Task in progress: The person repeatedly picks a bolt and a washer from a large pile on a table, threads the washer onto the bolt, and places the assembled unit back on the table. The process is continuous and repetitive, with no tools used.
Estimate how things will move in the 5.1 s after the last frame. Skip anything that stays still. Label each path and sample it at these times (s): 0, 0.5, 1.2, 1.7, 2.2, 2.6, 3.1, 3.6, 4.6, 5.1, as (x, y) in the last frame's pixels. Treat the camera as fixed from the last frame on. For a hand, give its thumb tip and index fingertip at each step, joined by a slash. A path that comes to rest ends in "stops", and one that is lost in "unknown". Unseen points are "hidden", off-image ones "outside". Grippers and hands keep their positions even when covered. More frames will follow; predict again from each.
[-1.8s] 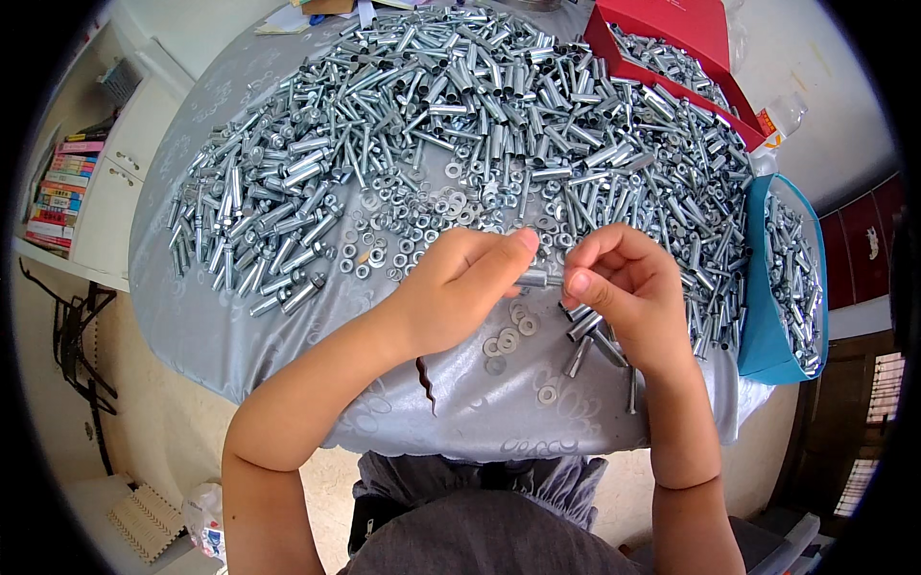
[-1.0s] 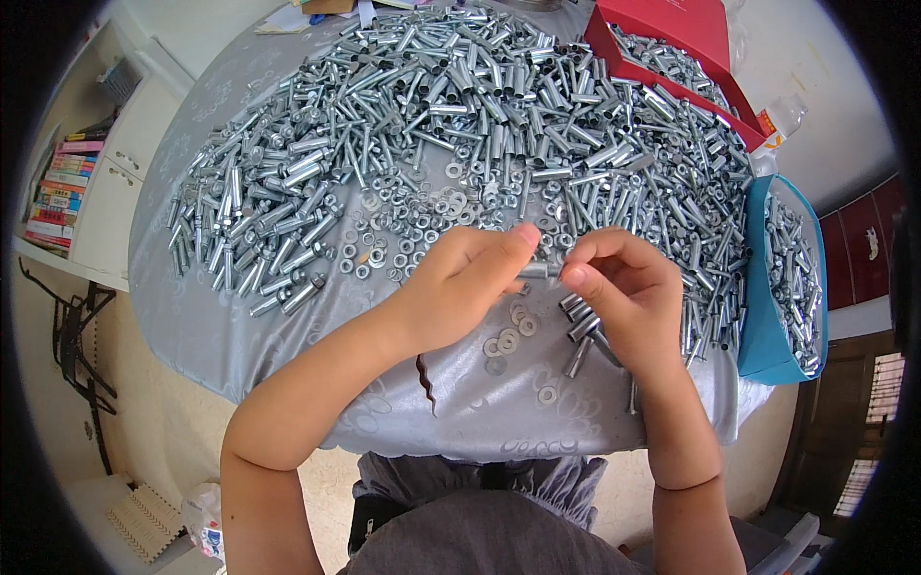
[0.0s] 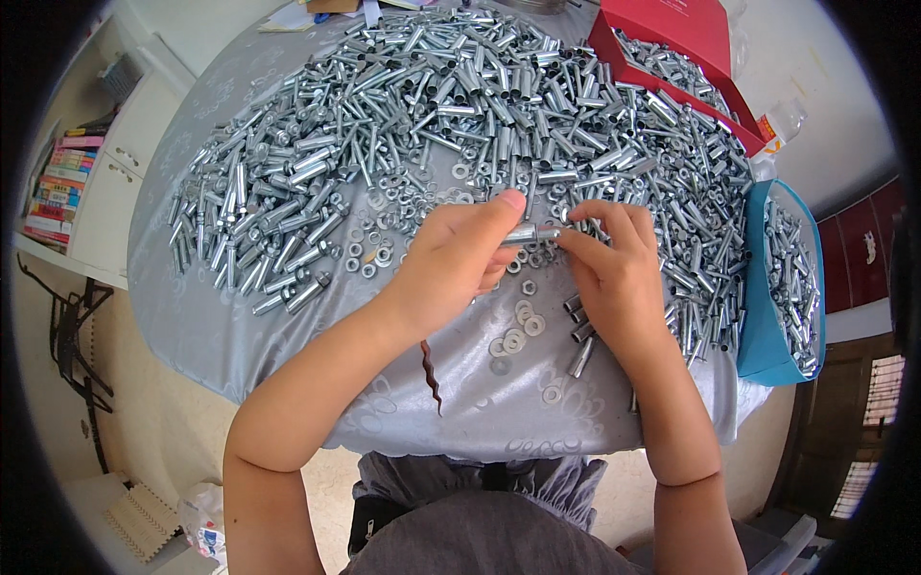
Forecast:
silver bolt with sleeve: (521, 233) (526, 242) (542, 264) (544, 267) (543, 266) (541, 260) (526, 238) (541, 267) (551, 282) (558, 292)
flat silver washer: (537, 233) (543, 241) (553, 265) (558, 269) (556, 267) (554, 261) (541, 239) (555, 269) hidden hidden
small lock washer: hidden (553, 246) (577, 271) (576, 267) (563, 269) (558, 261) hidden hidden hidden hidden
silver hex nut: hidden hidden hidden hidden (531, 288) (531, 288) (527, 290) (573, 257) (573, 287) (574, 296)
left hand: (514, 189)/(484, 258) (520, 197)/(492, 265) (535, 219)/(496, 288) (538, 224)/(501, 297) (536, 223)/(509, 296) (530, 218)/(504, 289) (519, 199)/(477, 263) (539, 226)/(497, 283) (547, 247)/(505, 299) (556, 257)/(508, 304)
right hand: (579, 253)/(559, 231) (562, 250)/(565, 241) (587, 269)/(581, 256) (584, 260)/(578, 252) (568, 287)/(567, 255) (568, 280)/(567, 246) (545, 305)/(537, 283) (579, 270)/(582, 242) (559, 307)/(569, 295) (560, 318)/(576, 294)

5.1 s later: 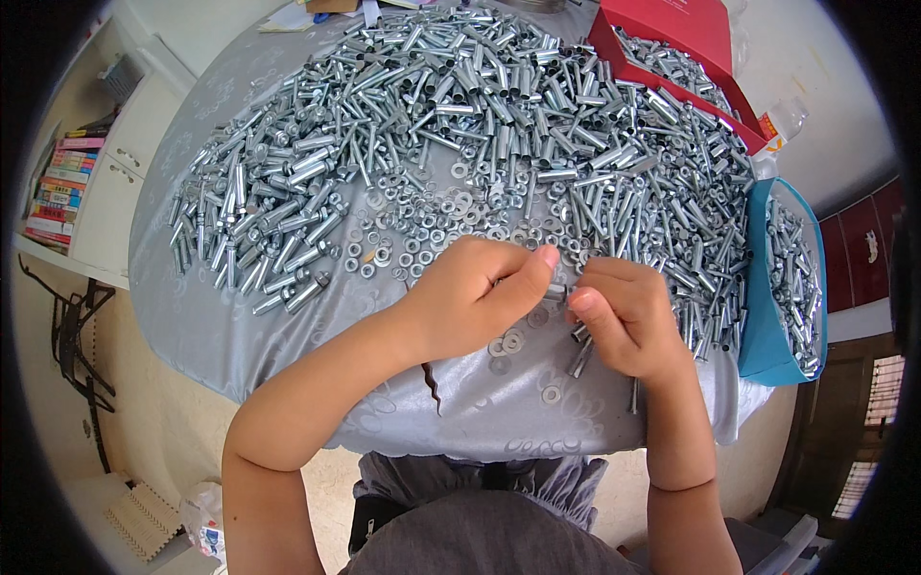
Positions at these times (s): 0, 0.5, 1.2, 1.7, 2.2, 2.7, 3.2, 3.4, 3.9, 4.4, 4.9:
silver bolt with sleeve: (555, 292) (554, 294) (552, 305) (554, 310) (557, 305) (405, 200) (282, 124) (231, 162) (137, 266) stops
silver hex nut: (571, 296) (571, 298) (568, 314) (569, 315) (573, 311) hidden hidden hidden hidden hidden hidden
left hand: (553, 257)/(506, 304) (555, 264)/(516, 307) (558, 272)/(521, 311) (560, 276)/(517, 316) (558, 274)/(516, 313) (545, 289)/(509, 286) (258, 123)/(301, 138) (225, 129)/(258, 127) (619, 388)/(648, 385) (595, 364)/(617, 363) (623, 401)/(646, 397)
right hand: (558, 318)/(573, 293) (551, 307)/(563, 288) (548, 323)/(565, 294) (546, 330)/(567, 305) (542, 327)/(566, 307) (551, 297)/(555, 335) (593, 236)/(581, 281) (596, 231)/(585, 277) (559, 236)/(555, 277) (566, 234)/(560, 269) (556, 237)/(553, 274)

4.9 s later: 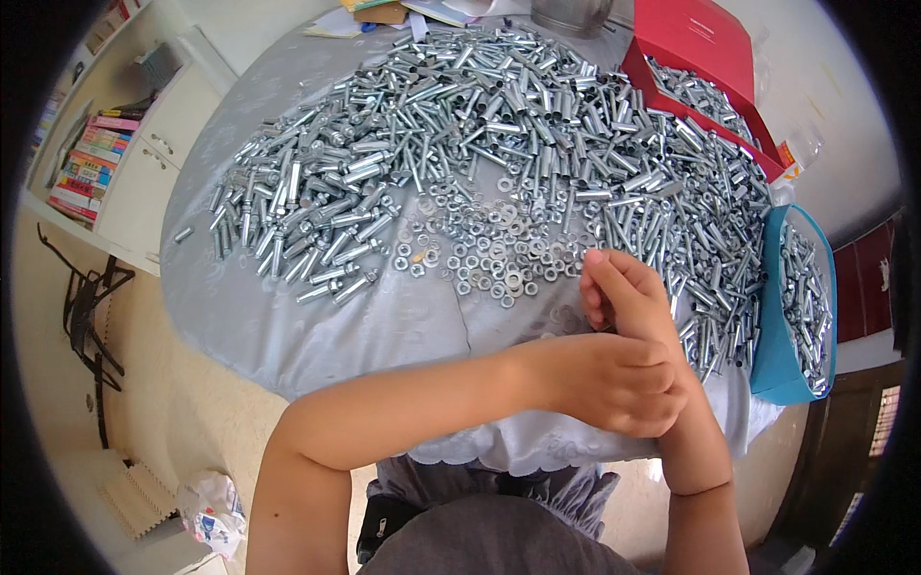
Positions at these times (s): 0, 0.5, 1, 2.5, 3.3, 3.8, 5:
long silver bolt: hidden hidden hidden (568, 221) (592, 239) (592, 238) (592, 261)
silver metal sleeve: (602, 310) (602, 310) (602, 310) (607, 310) (632, 249) (631, 253) (596, 261)
left hand: (643, 405)/(665, 401) (554, 221)/(553, 210) (447, 167)/(451, 149) (546, 199)/(545, 190) (568, 231)/(570, 227) (568, 233)/(569, 230) (584, 232)/(568, 277)
right hand: (591, 249)/(586, 284) (645, 234)/(632, 258) (625, 249)/(629, 250) (611, 325)/(611, 301) (629, 266)/(635, 246) (628, 267)/(633, 245) (604, 282)/(606, 260)

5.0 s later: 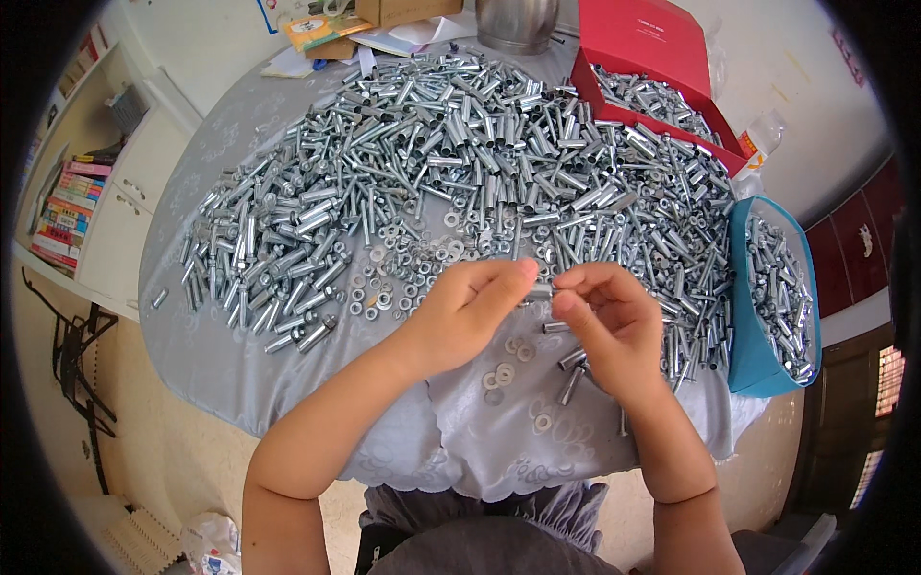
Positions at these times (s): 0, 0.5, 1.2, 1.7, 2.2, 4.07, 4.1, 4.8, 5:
long silver bolt: (538, 292) (492, 238) (517, 260) (517, 273) (534, 292) (498, 237) (499, 237) (534, 272) (537, 278)
silver metal sleeve: (541, 292) (488, 238) (513, 262) (513, 273) (532, 292) (495, 237) (496, 237) (534, 272) (537, 278)
flat silver washer: (525, 352) (523, 349) (523, 345) (560, 296) (560, 288) (509, 236) (511, 236) (531, 262) (537, 271)
small lock washer: hidden hidden hidden hidden hidden (525, 281) (526, 281) (557, 264) (555, 270)
left hand: (525, 265)/(517, 309) (472, 219)/(452, 271) (499, 242)/(482, 292) (500, 250)/(485, 302) (520, 273)/(516, 310) (478, 217)/(465, 262) (479, 217)/(466, 263) (521, 253)/(518, 298) (525, 260)/(520, 305)
right hand: (552, 312)/(553, 289) (539, 357)/(535, 337) (546, 350)/(533, 339) (569, 307)/(560, 292) (569, 291)/(563, 278) (541, 292)/(536, 278) (540, 292)/(536, 278) (567, 273)/(562, 262) (567, 278)/(560, 263)

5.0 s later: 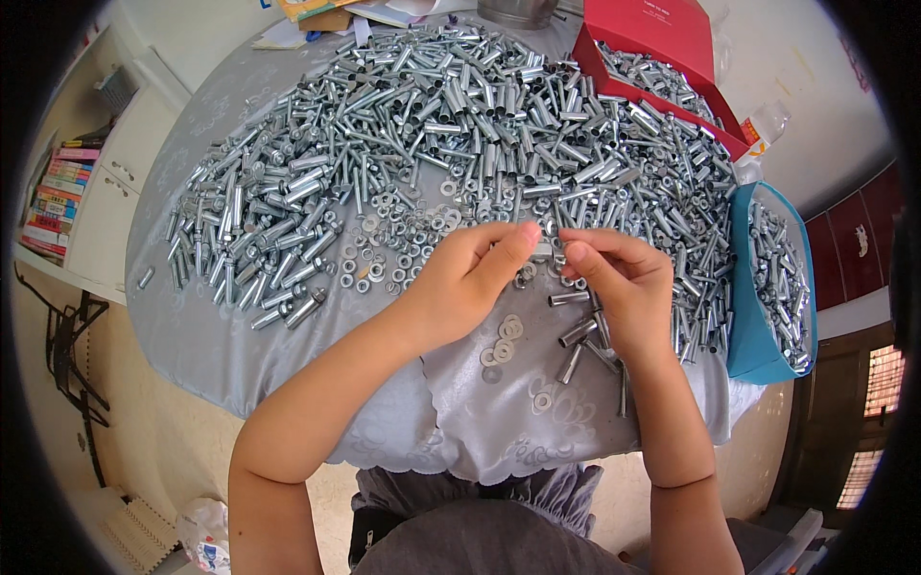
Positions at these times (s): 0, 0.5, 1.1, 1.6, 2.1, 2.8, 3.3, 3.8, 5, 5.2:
long silver bolt: (541, 249) (545, 264) (548, 272) (542, 260) (542, 258) (543, 259) (544, 266) (501, 207) (531, 244) (533, 245)
silver metal sleeve: (541, 249) (545, 264) (548, 272) (542, 260) (542, 258) (543, 259) (544, 266) (501, 207) (531, 244) (533, 245)
flat silver washer: (542, 241) (558, 264) (562, 275) (557, 263) hidden hidden (560, 267) (518, 204) (547, 244) (548, 245)
small lock washer: (560, 241) (565, 264) (572, 278) (568, 266) (565, 262) (563, 263) (565, 270) hidden hidden hidden
silver hex nut: hidden hidden hidden hidden hidden hidden hidden (529, 272) (569, 244) (572, 244)
left hand: (530, 229)/(522, 277) (536, 237)/(506, 287) (537, 236)/(508, 292) (530, 225)/(511, 286) (527, 228)/(502, 284) (534, 236)/(506, 286) (531, 233)/(507, 292) (486, 175)/(459, 243) (523, 213)/(502, 267) (522, 214)/(503, 269)
right hand: (572, 250)/(565, 235) (577, 261)/(569, 254) (584, 270)/(574, 275) (580, 262)/(566, 262) (575, 261)/(565, 265) (569, 274)/(575, 266) (567, 279)/(559, 275) (544, 288)/(542, 266) (571, 260)/(583, 246) (571, 262)/(585, 246)

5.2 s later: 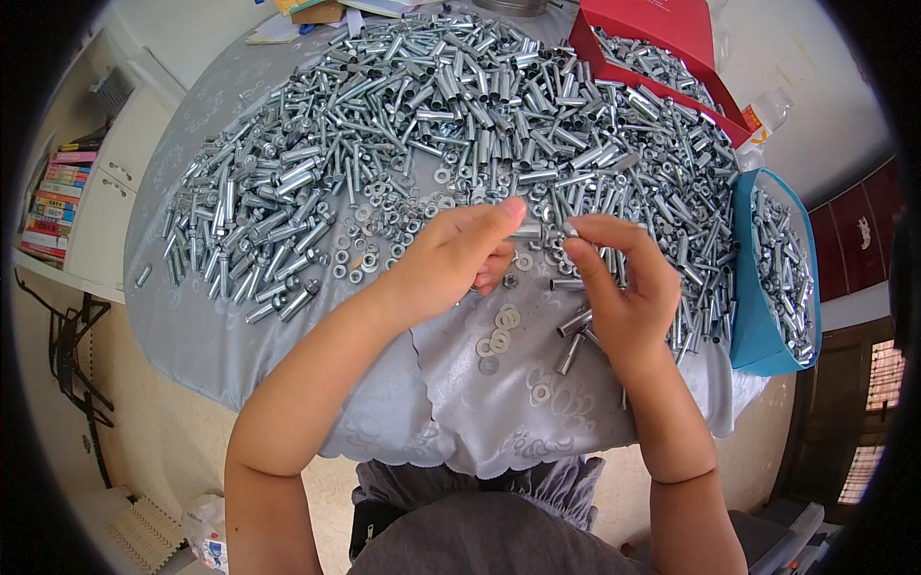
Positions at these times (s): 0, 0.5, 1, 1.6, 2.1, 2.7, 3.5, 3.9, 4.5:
long silver bolt: (528, 231) (533, 240) (544, 257) (550, 268) (556, 276) (555, 275) (559, 273) (546, 275) (542, 256)
silver metal sleeve: (528, 231) (533, 240) (544, 257) (550, 268) (556, 276) (555, 275) (548, 275) (546, 275) (542, 256)
silver hex nut: (568, 230) (562, 243) (566, 259) (571, 268) (575, 277) (573, 275) (574, 279) (575, 281) (567, 261)
left hand: (516, 200)/(497, 257) (519, 209)/(502, 265) (536, 245)/(522, 266) (545, 259)/(525, 278) (553, 269)/(529, 285) (553, 266)/(528, 286) (554, 271)/(520, 287) (552, 275)/(522, 283) (551, 267)/(526, 264)
right hand: (568, 248)/(582, 233) (555, 263)/(571, 225) (557, 269)/(556, 285) (573, 254)/(562, 295) (572, 256)/(562, 302) (559, 280)/(564, 298) (563, 283)/(561, 307) (569, 253)/(564, 290) (577, 236)/(573, 298)

